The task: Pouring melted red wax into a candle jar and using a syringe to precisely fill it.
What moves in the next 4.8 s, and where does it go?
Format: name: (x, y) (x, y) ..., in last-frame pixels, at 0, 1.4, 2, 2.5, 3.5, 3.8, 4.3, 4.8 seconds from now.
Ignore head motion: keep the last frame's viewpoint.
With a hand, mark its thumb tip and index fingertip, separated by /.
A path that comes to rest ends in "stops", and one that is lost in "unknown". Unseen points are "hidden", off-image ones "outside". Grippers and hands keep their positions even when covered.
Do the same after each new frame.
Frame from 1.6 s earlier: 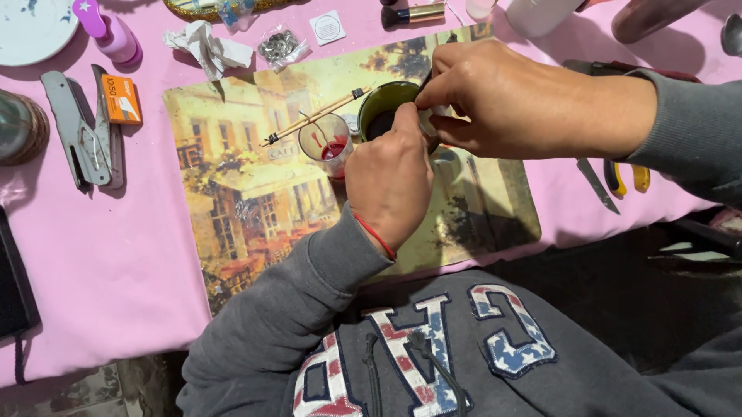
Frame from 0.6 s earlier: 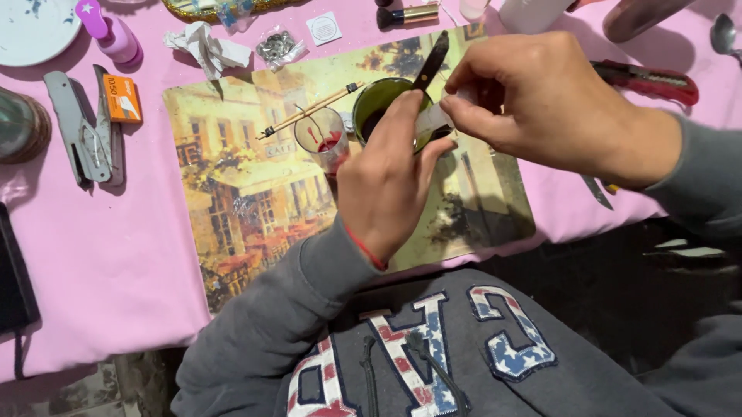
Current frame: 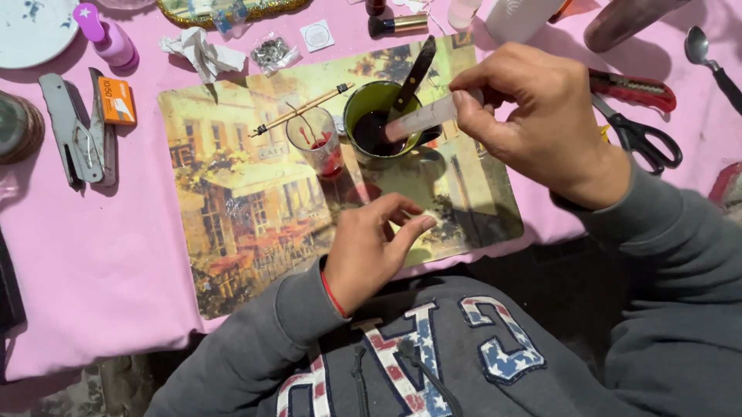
clear plastic syringe: (424, 117) (395, 133) (390, 145) (392, 149) (429, 161) (433, 164) (436, 164) (440, 165)
left hand: (428, 219)/(423, 217) (388, 123)/(415, 135) (382, 133)/(435, 144) (386, 132)/(456, 137) (388, 233)/(415, 231) (387, 233)/(413, 231) (399, 239)/(421, 234) (405, 239)/(427, 231)
right hand: (463, 98)/(461, 86) (404, 147)/(431, 161) (420, 180)/(429, 160) (416, 181)/(413, 154) (471, 189)/(481, 172) (479, 194)/(492, 176) (480, 199)/(497, 185) (485, 201)/(503, 187)

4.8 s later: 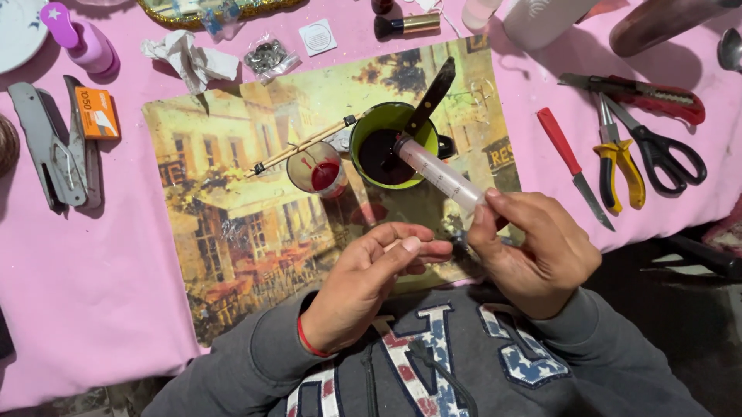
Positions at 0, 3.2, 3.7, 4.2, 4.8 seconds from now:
clear plastic syringe: (442, 176) (407, 194) (392, 188) (381, 216) (380, 221)
left hand: (409, 247)/(429, 239) (401, 226)/(412, 210) (388, 229)/(394, 207) (375, 244)/(377, 213) (371, 244)/(374, 214)

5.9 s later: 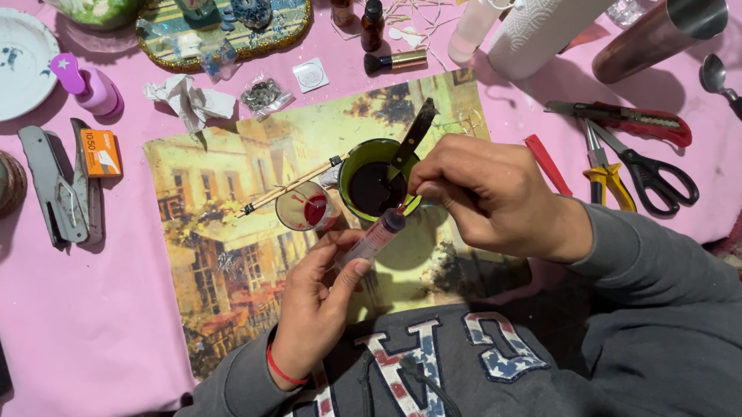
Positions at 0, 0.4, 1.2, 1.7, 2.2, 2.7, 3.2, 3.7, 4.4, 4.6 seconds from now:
clear plastic syringe: (372, 240) (371, 237) (370, 233) (370, 236) (369, 236) (369, 235) (369, 232) (369, 231) (391, 227) (412, 228)
thin bent metal wire: (410, 198) (406, 196) (406, 188) (410, 187) (413, 186) (408, 189) (404, 187) (404, 184) (448, 171) (463, 182)
left hand: (365, 266)/(368, 243) (362, 262)/(366, 240) (363, 261)/(365, 237) (360, 261)/(364, 238) (360, 261)/(363, 238) (360, 261)/(364, 241) (360, 259)/(363, 238) (359, 258)/(363, 239) (388, 262)/(391, 241) (426, 264)/(424, 234)
right hand: (426, 187)/(418, 191) (420, 182)/(410, 184) (425, 172)/(412, 175) (430, 165)/(421, 170) (432, 163)/(424, 167) (429, 174)/(417, 177) (428, 168)/(412, 172) (422, 168)/(409, 172) (465, 172)/(460, 156) (436, 278)/(430, 258)

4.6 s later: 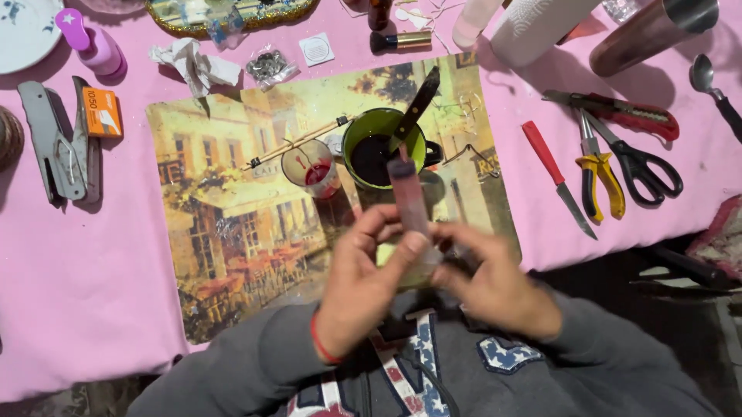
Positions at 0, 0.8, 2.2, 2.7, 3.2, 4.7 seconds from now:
clear plastic syringe: (412, 211) (403, 257) (475, 188) (466, 123) (430, 154) (418, 153)
left hand: (425, 248)/(424, 218) (427, 236)/(433, 268) (452, 204)/(446, 167) (448, 151)/(432, 136) (420, 160)/(424, 151) (391, 171)/(398, 153)
right hand: (433, 263)/(427, 243) (438, 319)/(417, 315) (535, 205)/(537, 178) (482, 106)/(479, 96) (452, 147)/(449, 155) (441, 161)/(430, 151)

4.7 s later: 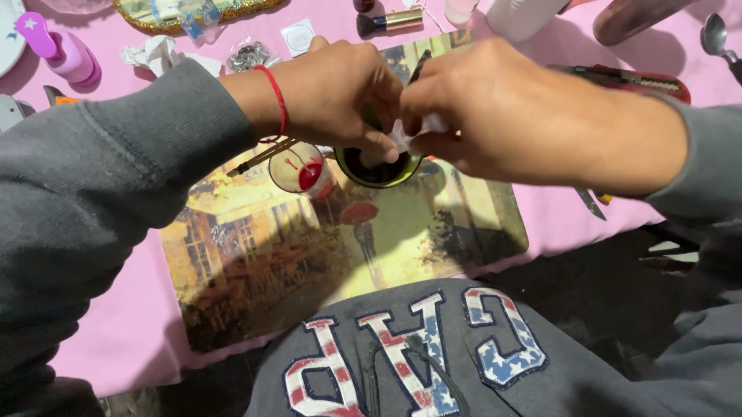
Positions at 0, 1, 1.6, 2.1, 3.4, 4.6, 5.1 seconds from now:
clear plastic syringe: (406, 133) (393, 131) (391, 133) (397, 141) (405, 140) (405, 132) (432, 131)
left hand: (381, 155)/(387, 136) (382, 153)/(395, 128) (375, 154)/(380, 123) (380, 151)/(401, 123) (383, 148)/(384, 122) (389, 147)/(388, 123) (393, 119)/(411, 60)
right hand: (430, 140)/(417, 131) (429, 150)/(407, 153) (419, 148)/(396, 144) (423, 143)/(399, 139) (444, 137)/(403, 145) (455, 127)/(415, 123) (487, 104)/(471, 95)

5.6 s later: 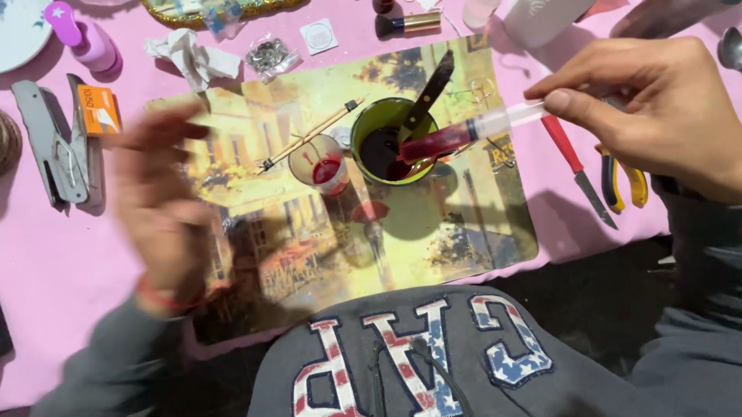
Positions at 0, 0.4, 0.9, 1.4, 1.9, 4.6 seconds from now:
clear plastic syringe: (470, 131) (476, 130) (480, 129) (485, 128) (488, 128) (381, 132)
small glass candle jar with wooden wick holder: (320, 164) (327, 165) (341, 187) (347, 184) (352, 187) (352, 187)
left hand: (202, 215)/(170, 110) (348, 211)/(323, 150) (350, 217)/(348, 175) (356, 232)/(335, 160) (212, 222)/(297, 154) (385, 186)/(381, 161)

